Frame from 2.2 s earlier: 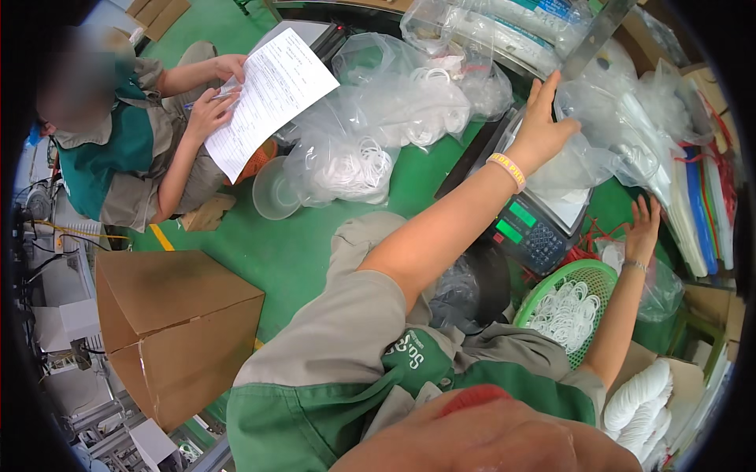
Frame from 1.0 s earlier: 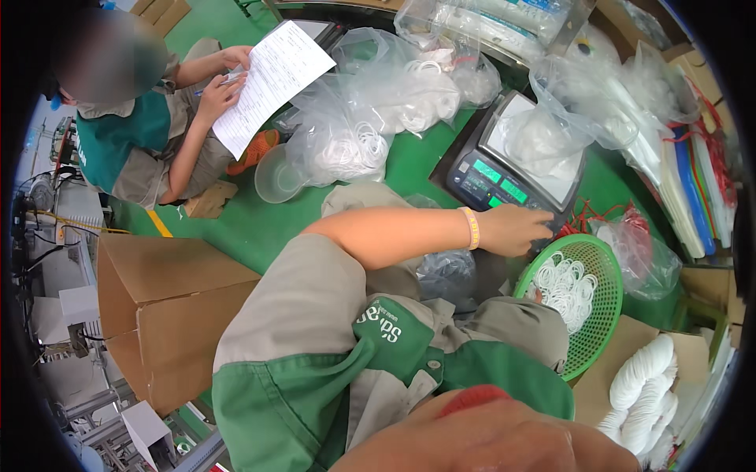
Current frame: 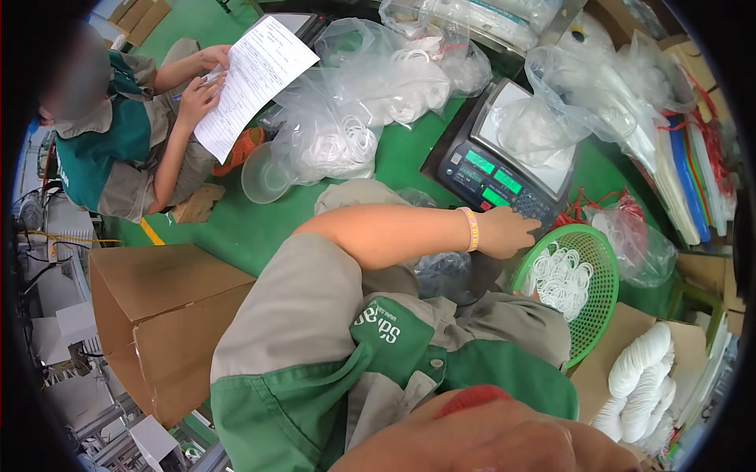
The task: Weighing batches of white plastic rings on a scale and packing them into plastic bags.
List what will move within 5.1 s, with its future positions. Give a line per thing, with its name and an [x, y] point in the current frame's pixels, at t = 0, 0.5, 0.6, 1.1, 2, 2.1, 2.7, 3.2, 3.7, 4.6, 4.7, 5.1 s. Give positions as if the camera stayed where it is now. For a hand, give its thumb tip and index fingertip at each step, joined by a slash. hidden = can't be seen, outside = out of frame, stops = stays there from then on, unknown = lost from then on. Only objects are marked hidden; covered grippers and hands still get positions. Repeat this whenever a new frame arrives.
bunch of white plastic rings: hidden hidden hidden [603, 294] [609, 105] [584, 97] [618, 139] [572, 173] [569, 288] [591, 293] stops
left hand: [512, 246]/[525, 241] [512, 244]/[526, 240] [510, 248]/[526, 243] [489, 295]/[519, 282] [483, 278]/[504, 263] [488, 272]/[506, 258] [547, 201]/[546, 145] [542, 161]/[548, 124] [371, 23]/[349, 13] [355, 27]/[327, 15] [354, 22]/[326, 15] [347, 10]/[319, 12]
right hand: [545, 319]/[552, 325] [545, 321]/[551, 329] [547, 320]/[553, 328] [600, 298]/[602, 298] [602, 104]/[610, 98] [593, 106]/[597, 93] [616, 132]/[609, 127] [574, 170]/[571, 150] [568, 252]/[570, 248] [589, 257]/[593, 251] stops

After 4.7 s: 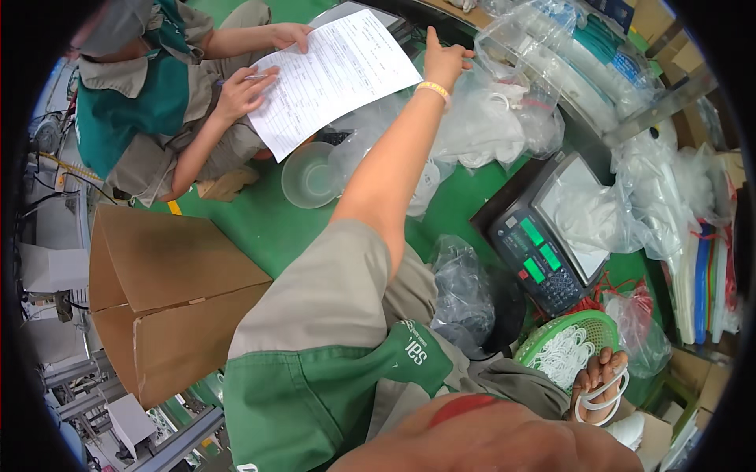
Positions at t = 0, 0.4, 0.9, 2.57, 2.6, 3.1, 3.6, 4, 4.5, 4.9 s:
bunch of white plastic rings: [601, 396] [600, 398] [602, 396] [599, 404] [599, 403] [598, 406] [568, 368] [571, 368] [559, 374] [566, 313]
left hand: [461, 50]/[430, 30] [463, 36]/[426, 24] [444, 19]/[409, 10] [468, 1]/outside outside unknown
right hand: [611, 368]/[614, 363] [612, 368]/[614, 365] [616, 384]/[615, 367] [612, 391]/[617, 378] [611, 391]/[617, 377] [611, 387]/[613, 378] [571, 368]/[581, 353] [577, 368]/[584, 353] [567, 364]/[571, 348] [553, 334]/[555, 310]

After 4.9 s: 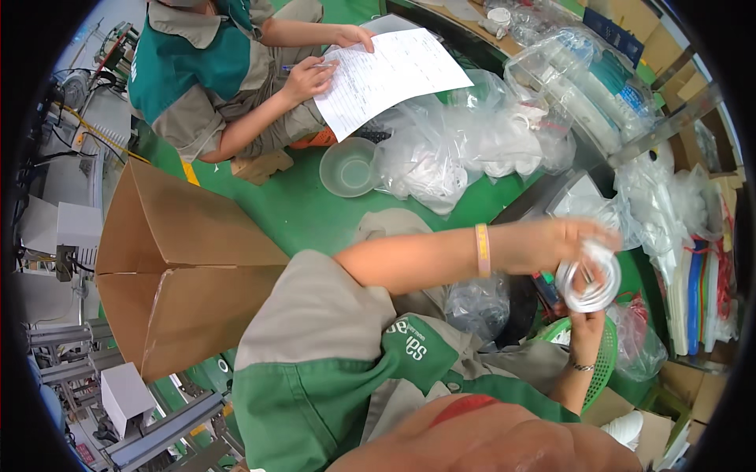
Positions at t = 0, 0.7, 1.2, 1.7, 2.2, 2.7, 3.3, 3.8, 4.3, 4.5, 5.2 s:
bunch of white plastic rings: [588, 278] [532, 133] [534, 153] [542, 166] [514, 132] [526, 136] [537, 148] [531, 136] [530, 137] [518, 133] [522, 152]
left hand: [591, 257]/[612, 239] [521, 121]/[512, 94] [539, 141]/[542, 119] [544, 151]/[551, 135] [513, 108]/[518, 94] [473, 90]/[532, 105] [472, 92]/[546, 112] [465, 89]/[539, 105] [466, 90]/[537, 105] [488, 91]/[529, 100] [511, 146]/[533, 140]
right hand: [575, 304]/[574, 287] [584, 250]/[581, 241] [688, 185]/[683, 151] [606, 109]/[613, 76] [615, 160]/[621, 132] [561, 187]/[559, 166] [499, 198]/[498, 169] [514, 172]/[509, 149] [528, 178]/[524, 158] [541, 182]/[543, 160] [543, 197]/[540, 185]

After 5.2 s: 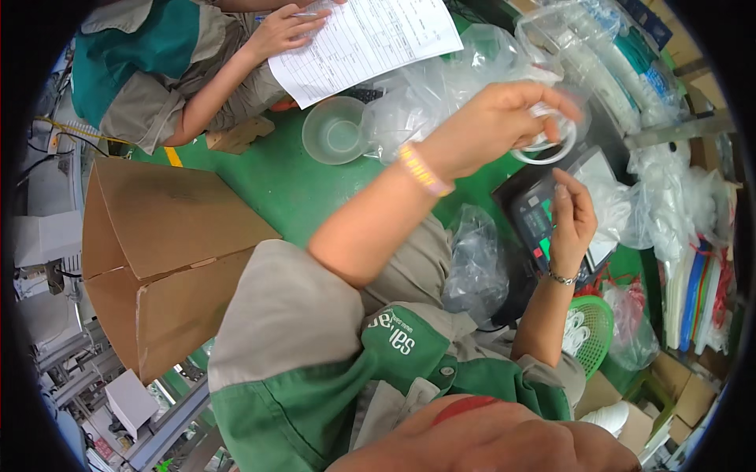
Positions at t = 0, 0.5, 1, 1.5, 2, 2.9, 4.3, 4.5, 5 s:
bunch of white plastic rings: [545, 137] [409, 145] [447, 137] [557, 126] [548, 162] [559, 157] [591, 281] [589, 278] [588, 272]
clear plastic bag of white rings: [408, 120] [442, 142] [477, 148] [481, 157] stops
left hand: [533, 128]/[561, 122] [448, 154]/[435, 146] [439, 146]/[443, 132] [575, 147]/[577, 78] [562, 163]/[563, 123] [573, 164]/[566, 122] [579, 292]/[581, 294] [576, 294]/[577, 294] [585, 252]/[592, 234]
right hand: [561, 188]/[558, 172] [522, 193]/[518, 183] [522, 196]/[519, 186] [559, 206]/[559, 185] [689, 346]/[717, 326] [630, 309]/[623, 186] [593, 278]/[588, 276] [593, 277]/[589, 270] [597, 273]/[593, 271]

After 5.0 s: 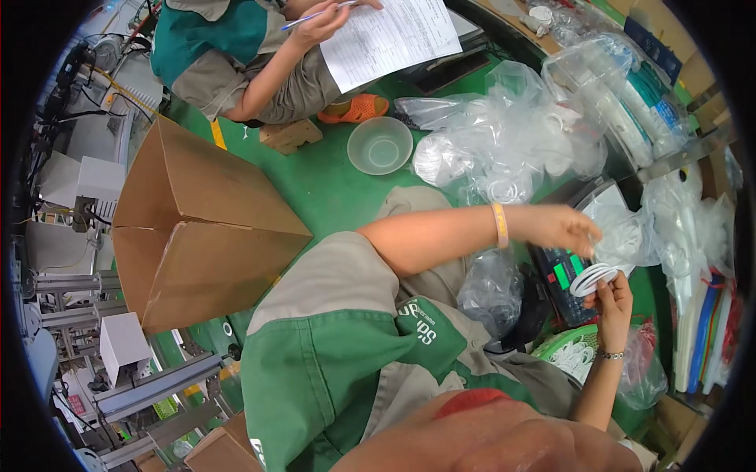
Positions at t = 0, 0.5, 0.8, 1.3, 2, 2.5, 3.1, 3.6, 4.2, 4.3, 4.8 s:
bunch of white plastic rings: [595, 278] [613, 286] [613, 287] [611, 286] [608, 282] [609, 282] [610, 284] [604, 276] [585, 266] stops
left hand: [589, 247]/[597, 236] [409, 57]/[388, 30] [396, 52]/[382, 24] [391, 50]/[383, 23] [389, 43]/[386, 23] [390, 47]/[387, 24] [393, 49]/[386, 22] [496, 57]/[475, 43] [582, 256]/[579, 257] [581, 260]/[577, 265] [580, 268]/[578, 273]
right hand: [604, 279]/[600, 278] [615, 282]/[615, 279] [613, 282]/[614, 278] [611, 284]/[611, 280] [608, 282]/[608, 275] [609, 283]/[609, 275] [610, 284]/[608, 280] [606, 277]/[605, 271] [594, 273]/[591, 271] stops

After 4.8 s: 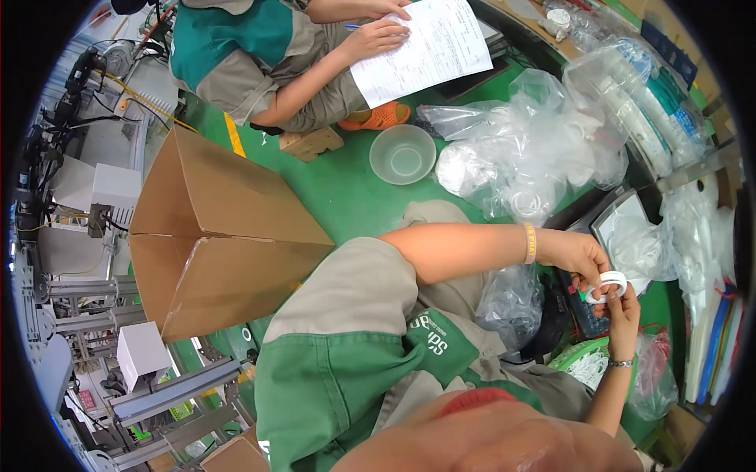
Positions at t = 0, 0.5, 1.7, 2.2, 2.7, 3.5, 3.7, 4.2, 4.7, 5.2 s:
bunch of white plastic rings: [607, 286] [613, 290] [610, 284] [610, 285] [625, 291] [640, 315] [636, 326] [634, 327] stops
left hand: [601, 287]/[599, 291] [598, 296]/[599, 298] [605, 279]/[600, 279] [601, 279]/[600, 270] [498, 94]/[481, 61] [428, 54]/[421, 26] [430, 59]/[424, 32] [427, 57]/[422, 30] [428, 62]/[423, 48] [422, 66]/[422, 57]
right hand: [613, 287]/[607, 285] [616, 291]/[611, 293] [615, 294]/[610, 293] [618, 295]/[612, 295] [633, 299]/[627, 297] [652, 321]/[650, 312] [645, 327]/[647, 323] [643, 324]/[644, 321] stops

